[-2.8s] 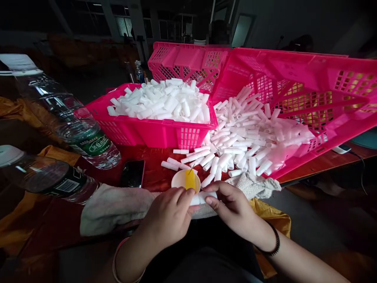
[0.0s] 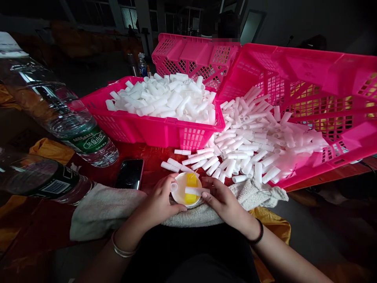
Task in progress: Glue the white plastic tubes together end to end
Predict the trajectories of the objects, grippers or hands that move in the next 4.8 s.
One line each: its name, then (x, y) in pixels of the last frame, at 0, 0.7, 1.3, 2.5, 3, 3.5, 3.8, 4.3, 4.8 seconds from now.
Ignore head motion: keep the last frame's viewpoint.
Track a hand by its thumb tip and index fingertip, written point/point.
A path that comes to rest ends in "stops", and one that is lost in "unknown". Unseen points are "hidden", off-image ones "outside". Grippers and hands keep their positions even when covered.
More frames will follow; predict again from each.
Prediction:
long white plastic tube: (197, 191) (197, 194) (206, 191) hidden hidden hidden hidden hidden hidden
short white plastic tube: (174, 187) (174, 187) (185, 192) hidden hidden hidden hidden hidden hidden
left hand: (183, 207)/(179, 177) (185, 208)/(180, 178) (182, 193)/(187, 184) (155, 151)/(153, 128) (162, 113)/(149, 88) (154, 119)/(143, 97) (161, 121)/(145, 94) (158, 118)/(142, 93) (162, 118)/(151, 89)
right hand: (203, 194)/(199, 184) (204, 198)/(198, 189) (213, 196)/(210, 188) (271, 179)/(264, 167) (188, 70)/(194, 70) (164, 66)/(168, 72) (161, 75)/(163, 81) (187, 70)/(187, 73) (180, 89)/(180, 88)

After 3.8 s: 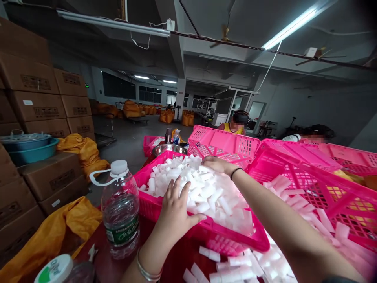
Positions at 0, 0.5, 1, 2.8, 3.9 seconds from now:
handful of short white tubes: hidden hidden hidden (201, 170) (163, 257)
left hand: (201, 215)/(190, 184) (200, 213)/(189, 184) (203, 213)/(195, 178) (205, 170)/(204, 165) (165, 264)/(167, 246)
right hand: (202, 163)/(202, 166) (226, 166)/(224, 164) (218, 179)/(216, 174) unknown

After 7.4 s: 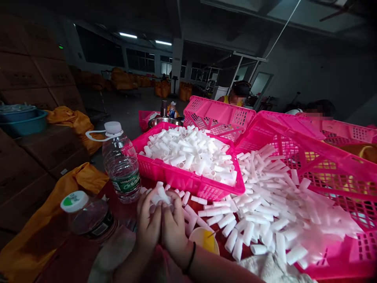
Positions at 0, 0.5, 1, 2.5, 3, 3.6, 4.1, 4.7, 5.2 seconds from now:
handful of short white tubes: (160, 197) (164, 207) (170, 212) hidden hidden hidden hidden hidden hidden
handful of short white tubes: hidden hidden hidden (208, 152) (198, 155) (166, 203) (173, 213) stops
short white plastic tube: hidden hidden hidden hidden hidden hidden hidden (177, 253) (192, 259)
thin stick: (212, 234) (212, 234) (212, 234) (212, 234) (212, 234) (212, 234) (212, 234) (212, 234) (211, 227)
left hand: (158, 204)/(156, 191) (162, 217)/(163, 200) (202, 164)/(192, 148) (215, 139)/(212, 139) (204, 161)/(208, 151) (164, 198)/(164, 194) (169, 242)/(181, 230) (165, 262)/(183, 248) (188, 260)/(195, 254)

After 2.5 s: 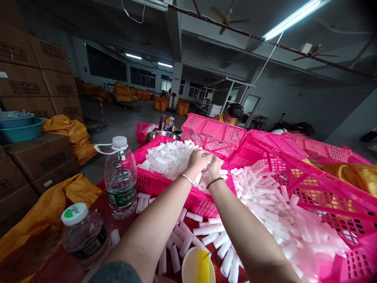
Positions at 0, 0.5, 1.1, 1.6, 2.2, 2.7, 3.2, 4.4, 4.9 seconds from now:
handful of short white tubes: (205, 167) (197, 170) (163, 219) (169, 227) stops
short white plastic tube: hidden hidden hidden hidden (172, 277) outside (192, 271) (188, 263) (188, 265)
yellow sponge: (203, 268) (203, 268) (203, 268) (203, 268) (203, 268) (203, 268) (211, 282) (207, 277) (210, 275)
thin stick: (207, 255) (207, 255) (207, 255) (207, 255) (207, 255) (208, 246) (207, 246) (209, 255) (217, 274)
white paper cup: (197, 268) (197, 268) (197, 268) (197, 268) (197, 268) (197, 268) (204, 275) stops
left hand: (211, 154)/(209, 155) (202, 175)/(206, 167) (161, 213)/(160, 208) (164, 262)/(177, 249) outside/(178, 272) outside/(191, 278) outside/(196, 271) outside/(194, 253) outside/(195, 254)

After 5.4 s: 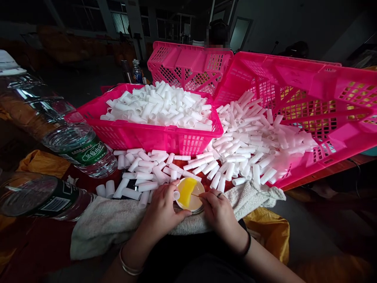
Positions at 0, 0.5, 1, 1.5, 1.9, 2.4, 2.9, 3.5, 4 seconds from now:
long white plastic tube: hidden hidden hidden hidden (224, 178) (196, 190) (199, 191) stops
yellow sponge: (186, 192) (189, 193) (189, 195) (195, 196) stops
thin stick: (196, 196) (201, 184) (190, 183) (194, 183) stops
left hand: (187, 210)/(180, 184) (189, 211)/(180, 186) (193, 213)/(180, 193) (183, 208)/(179, 195) (192, 214)/(184, 184) (193, 216)/(185, 189) stops
right hand: (205, 197)/(200, 199) (208, 185)/(205, 189) (194, 181)/(189, 183) (224, 183)/(215, 186) (225, 182)/(224, 176) (208, 193)/(199, 190) (206, 194)/(201, 190) (210, 195)/(202, 194) (209, 196)/(203, 196)

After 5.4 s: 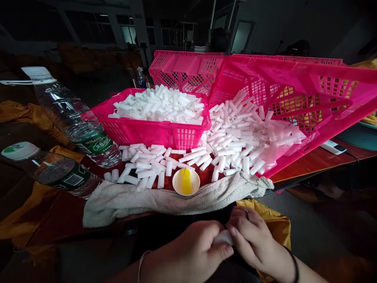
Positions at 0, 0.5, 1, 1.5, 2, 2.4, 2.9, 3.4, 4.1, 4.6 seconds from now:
short white plastic tube: hidden hidden (161, 199) (175, 182) (175, 180) (174, 179) (200, 217) hidden hidden hidden
long white plastic tube: hidden (218, 173) (193, 175) (190, 178) (190, 178) (190, 178) (204, 210) hidden hidden hidden
short white plastic tube: hidden hidden hidden hidden hidden hidden hidden hidden (167, 183) (176, 178)
long white plastic tube: hidden hidden hidden hidden hidden hidden hidden (215, 166) (191, 180) (192, 180)
left hand: (229, 250)/(225, 241) (146, 174)/(148, 169) (159, 199)/(163, 193) (185, 199)/(177, 178) (184, 198)/(178, 174) (180, 188)/(177, 175) (208, 222)/(208, 220) (146, 177)/(145, 176) (171, 187)/(171, 179) (185, 200)/(180, 173)
right hand: (238, 228)/(237, 238) (226, 178)/(219, 180) (201, 181)/(198, 175) (196, 180)/(191, 176) (196, 180)/(192, 178) (199, 182)/(194, 179) (202, 201)/(204, 213) (222, 175)/(216, 175) (197, 183)/(191, 178) (198, 183)/(193, 179)

